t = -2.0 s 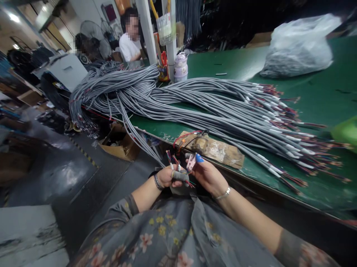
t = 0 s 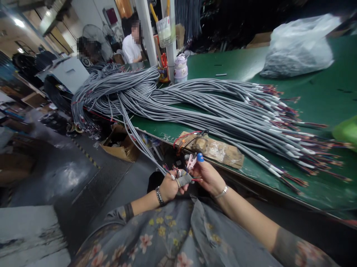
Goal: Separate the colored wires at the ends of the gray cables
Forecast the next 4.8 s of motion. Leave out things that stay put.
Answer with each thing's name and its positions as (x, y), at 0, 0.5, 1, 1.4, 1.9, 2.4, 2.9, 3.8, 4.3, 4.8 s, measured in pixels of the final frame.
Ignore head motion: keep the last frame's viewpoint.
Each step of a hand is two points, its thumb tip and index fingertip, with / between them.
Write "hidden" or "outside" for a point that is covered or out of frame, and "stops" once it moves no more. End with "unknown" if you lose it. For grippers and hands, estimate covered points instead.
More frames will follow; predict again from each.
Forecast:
left hand: (194, 176)/(186, 185) (192, 177)/(185, 185) (191, 178)/(185, 187) (191, 177)/(184, 187) (187, 172)/(183, 183) (191, 173)/(186, 183) (189, 174)/(185, 184) (188, 170)/(185, 180) (187, 173)/(184, 183) (183, 170)/(182, 179)
right hand: (194, 153)/(187, 159) (197, 152)/(187, 161) (191, 170)/(188, 172) (186, 176)/(188, 176) (199, 163)/(191, 168) (193, 155)/(187, 160) (199, 154)/(188, 159) (196, 153)/(187, 162) (199, 153)/(188, 159) (194, 156)/(189, 162)

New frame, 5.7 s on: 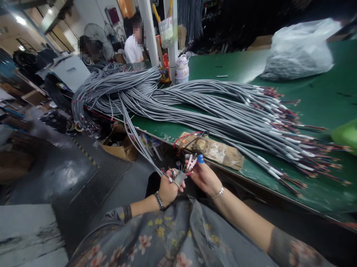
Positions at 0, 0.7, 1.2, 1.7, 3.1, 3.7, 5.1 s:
left hand: (187, 172)/(182, 181) (190, 179)/(182, 186) (194, 184)/(187, 191) (194, 184)/(189, 190) (194, 182)/(187, 189) (187, 177)/(185, 184) (188, 177)/(187, 186)
right hand: (195, 154)/(189, 158) (190, 177)/(190, 179) (185, 178)/(186, 180) (185, 177)/(188, 180) (181, 173)/(184, 177) stops

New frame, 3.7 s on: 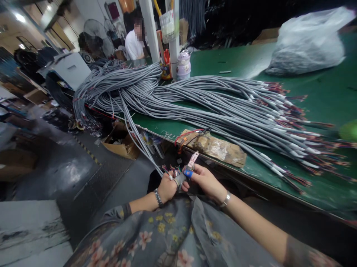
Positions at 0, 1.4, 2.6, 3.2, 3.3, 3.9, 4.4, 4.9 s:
right hand: (183, 171)/(185, 173) (183, 171)/(187, 174) (194, 156)/(191, 165) (196, 152)/(189, 158) (196, 152)/(188, 158) (196, 155)/(190, 160) (198, 153)/(188, 160) (202, 152)/(190, 157)

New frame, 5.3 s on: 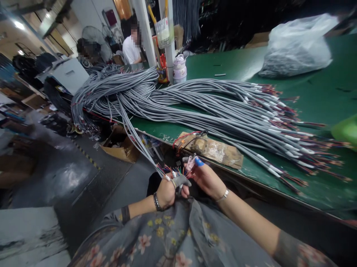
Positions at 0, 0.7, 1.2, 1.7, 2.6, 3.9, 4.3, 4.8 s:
left hand: (187, 175)/(188, 186) (189, 173)/(189, 184) (187, 176)/(188, 186) (187, 172)/(187, 182) (187, 174)/(187, 184) (187, 173)/(187, 181) (186, 176)/(187, 185) (199, 191)/(190, 196)
right hand: (194, 158)/(185, 162) (193, 158)/(189, 160) (194, 157)/(188, 161) (194, 156)/(184, 161) (201, 154)/(188, 161) (192, 154)/(189, 159) (195, 159)/(187, 171) (183, 182)/(186, 184)

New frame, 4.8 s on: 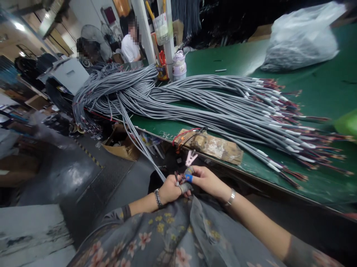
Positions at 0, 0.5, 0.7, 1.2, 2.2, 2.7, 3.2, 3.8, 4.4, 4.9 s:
left hand: (198, 186)/(190, 191) (192, 177)/(189, 183) (194, 180)/(190, 185) (188, 174)/(187, 181) (186, 171)/(186, 178) (188, 175)/(187, 184) (188, 171)/(188, 179) (189, 171)/(190, 181) (188, 174)/(188, 183) (189, 170)/(189, 179)
right hand: (182, 178)/(186, 180) (186, 174)/(188, 176) (183, 172)/(188, 175) (183, 172)/(187, 174) (183, 169)/(188, 173) (190, 163)/(195, 167) (194, 152)/(185, 161) (193, 152)/(187, 156) (193, 154)/(187, 158) (194, 153)/(193, 163)

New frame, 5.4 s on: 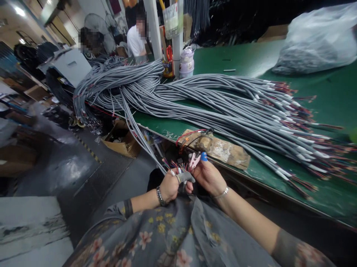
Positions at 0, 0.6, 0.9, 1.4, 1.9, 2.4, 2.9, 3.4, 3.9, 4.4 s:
left hand: (193, 171)/(191, 181) (191, 177)/(191, 186) (192, 173)/(192, 182) (193, 171)/(191, 180) (190, 174)/(189, 182) (192, 175)/(189, 183) (200, 186)/(197, 187) (188, 171)/(190, 180) (199, 182)/(189, 190) (187, 171)/(184, 181)
right hand: (200, 152)/(190, 157) (200, 155)/(191, 159) (198, 155)/(192, 162) (198, 156)/(194, 160) (200, 154)/(194, 161) (197, 175)/(196, 175) (191, 182)/(190, 179) (194, 177)/(195, 178) (188, 174)/(194, 177) (187, 178)/(191, 180)

